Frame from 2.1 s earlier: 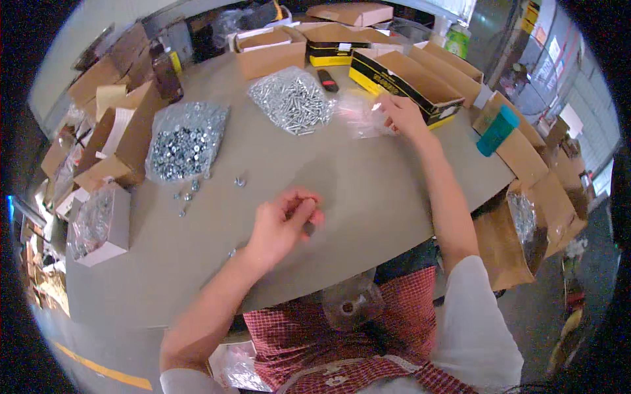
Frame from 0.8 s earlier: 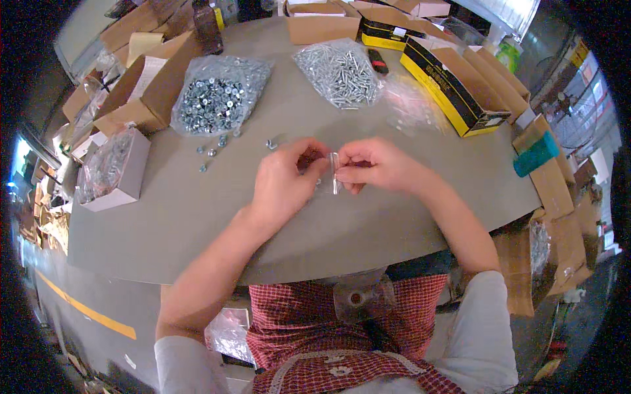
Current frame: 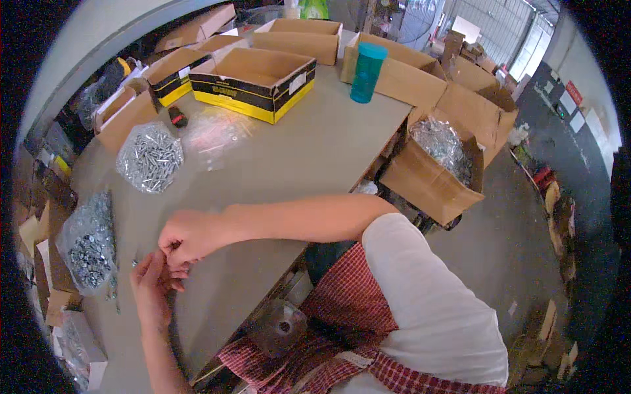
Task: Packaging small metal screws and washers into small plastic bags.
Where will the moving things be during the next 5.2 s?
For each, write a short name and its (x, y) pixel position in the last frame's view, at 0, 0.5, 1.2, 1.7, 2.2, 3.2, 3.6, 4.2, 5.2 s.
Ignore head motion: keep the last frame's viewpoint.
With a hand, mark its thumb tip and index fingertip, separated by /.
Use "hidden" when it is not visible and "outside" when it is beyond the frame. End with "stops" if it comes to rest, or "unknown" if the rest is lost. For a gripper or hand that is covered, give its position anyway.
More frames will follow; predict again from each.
small clear zip bag: hidden hidden (165, 254) (160, 256) (164, 255) (184, 270) (191, 266) (191, 268) (201, 277)
left hand: (158, 254)/(170, 256) (163, 260)/(169, 263) (165, 256)/(170, 256) (163, 256)/(162, 262) (162, 254)/(163, 252) (159, 256)/(154, 248) (167, 260)/(166, 261) (169, 258)/(172, 263) (177, 259)/(181, 272)
right hand: (175, 266)/(182, 263) (179, 282)/(173, 259) (174, 252)/(173, 251) (175, 263)/(171, 254) (171, 251)/(173, 249) (179, 244)/(172, 240) (173, 250)/(165, 242) (182, 258)/(171, 243) (188, 268)/(167, 243)

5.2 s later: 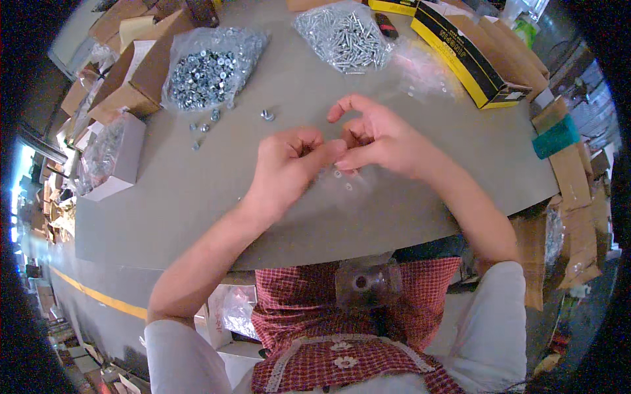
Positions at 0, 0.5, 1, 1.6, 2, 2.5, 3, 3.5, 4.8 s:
small clear zip bag: (345, 182) (345, 159) (330, 144) (333, 136) (331, 134) (336, 142) (338, 138) (328, 132) hidden
left hand: (336, 147)/(324, 161) (322, 140)/(323, 130) (315, 126)/(315, 107) (331, 136)/(334, 146) (329, 130)/(335, 137) (332, 134)/(331, 138) (336, 143)/(335, 150) (319, 140)/(312, 147) (311, 133)/(311, 100)
right hand: (342, 164)/(331, 123) (343, 138)/(340, 111) (338, 156)/(341, 157) (339, 153)/(344, 156) (344, 131)/(348, 144) (344, 135)/(349, 144) (348, 142)/(356, 149) (344, 127)/(354, 120) (344, 151)/(326, 133)

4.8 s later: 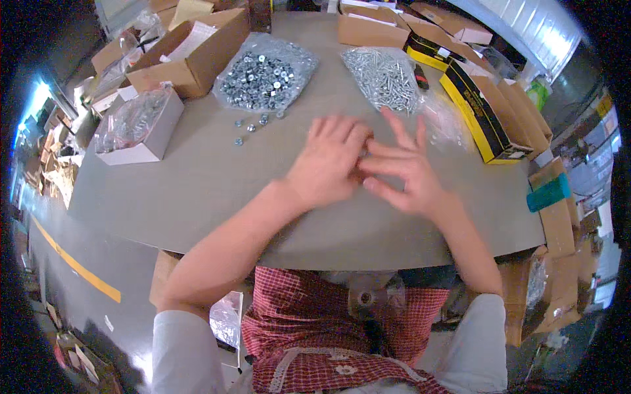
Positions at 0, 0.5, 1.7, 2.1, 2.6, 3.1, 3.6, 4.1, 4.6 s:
bunch of metal nuts: hidden hidden (253, 136) (252, 140) (361, 125) hidden hidden hidden hidden
bunch of silver screws: hidden hidden hidden hidden hidden hidden (387, 117) (389, 124) (394, 144)
single silver screw: hidden hidden hidden hidden hidden hidden hidden (364, 140) (302, 102)
left hand: (353, 157)/(363, 129) (394, 275)/(413, 260) (398, 254)/(418, 220) (399, 250)/(419, 224) (402, 197)/(395, 187) (399, 193)/(389, 184) (391, 206)/(390, 189) stops
right hand: (378, 178)/(367, 159) (330, 154)/(316, 126) (263, 148)/(239, 123) (257, 151)/(241, 137) (365, 131)/(356, 118) (414, 119)/(406, 109) (406, 148)/(390, 123) (378, 140)/(398, 132) (390, 143)/(392, 138)

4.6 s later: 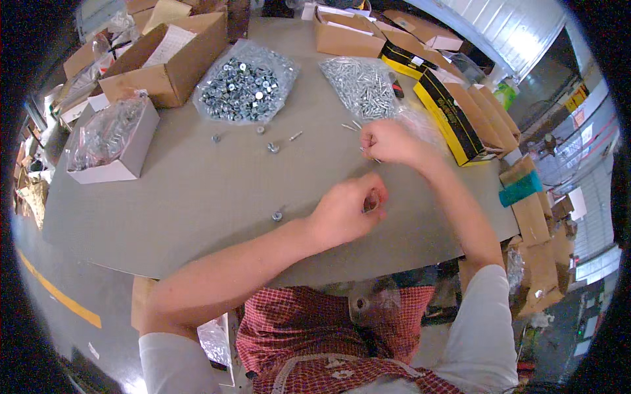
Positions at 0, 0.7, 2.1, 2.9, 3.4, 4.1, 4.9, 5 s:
small clear zip bag: (372, 202) (367, 186) (379, 190) (377, 210) (374, 221) hidden hidden hidden
small clear zip bag: hidden hidden hidden hidden hidden hidden (352, 146) (357, 166)
bunch of silver screws: (373, 153) (387, 155) (376, 197) (374, 216) (370, 225) hidden hidden hidden
left hand: (378, 214)/(379, 201) (381, 202)/(378, 190) (367, 183)/(368, 183) (367, 195)/(364, 196) (365, 201)/(362, 205) (363, 193)/(362, 193) (350, 150)/(349, 151) (354, 164)/(352, 166)
right hand: (369, 152)/(370, 147) (383, 159)/(385, 146) (394, 190)/(394, 182) (390, 214)/(387, 210) (387, 227)/(386, 226) (474, 206)/(469, 202) (384, 147)/(385, 141) (380, 149)/(383, 139)

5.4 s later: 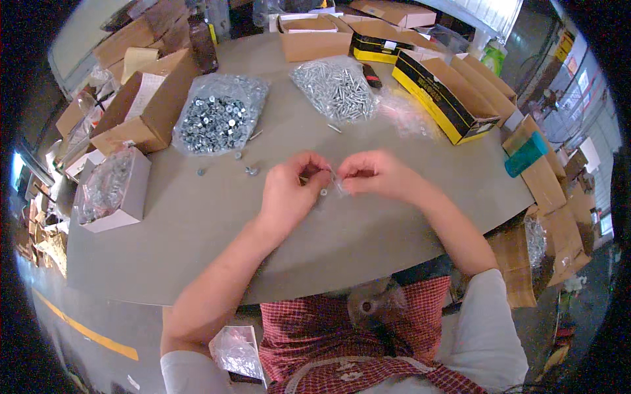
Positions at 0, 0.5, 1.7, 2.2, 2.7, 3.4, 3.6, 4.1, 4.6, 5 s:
small clear zip bag: (330, 184) (331, 192) (334, 168) (315, 153) (329, 176) hidden hidden hidden hidden hidden
bunch of metal nuts: hidden hidden hidden hidden hidden (260, 190) (275, 212) (223, 179) stops
left hand: (324, 175)/(323, 169) (329, 178)/(319, 180) (312, 158)/(318, 166) (297, 145)/(293, 149) (335, 179)/(323, 164) (384, 256)/(396, 230) (393, 255)/(406, 227) (380, 254)/(390, 232) (382, 252)/(389, 227) (382, 249)/(390, 223)
right hand: (344, 184)/(343, 179) (335, 194)/(347, 196) (353, 183)/(351, 174) (357, 180)/(344, 165) (335, 174)/(323, 162) (255, 202)/(246, 195) (273, 237)/(261, 236) (215, 166)/(211, 157) (221, 137)/(219, 129) (221, 173)/(200, 168)

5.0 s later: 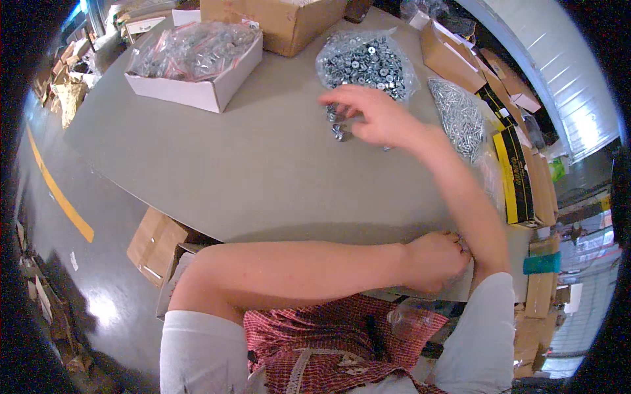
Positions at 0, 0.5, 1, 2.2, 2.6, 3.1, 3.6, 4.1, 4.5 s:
small clear zip bag: hidden (456, 277) (446, 217) (438, 239) (440, 242) (440, 241) (443, 226) (443, 211) (443, 216)
bunch of metal nuts: (338, 129) (379, 169) hidden hidden hidden hidden hidden hidden hidden
bunch of silver screws: hidden hidden hidden (465, 147) (464, 154) (462, 151) (450, 157) (454, 215) (456, 222)
left hand: (435, 275)/(453, 258) (445, 289)/(460, 277) (451, 241)/(451, 224) (436, 250)/(438, 238) (438, 247)/(438, 237) (439, 244)/(438, 236) (448, 239)/(443, 232) (453, 232)/(442, 220) (447, 237)/(446, 220)
right hand: (344, 122)/(325, 103) (378, 176)/(371, 170) (466, 211)/(467, 199) (463, 153)/(463, 150) (463, 160)/(461, 151) (458, 159)/(459, 152) (451, 163)/(455, 161) (469, 221)/(469, 205) (468, 234)/(470, 219)

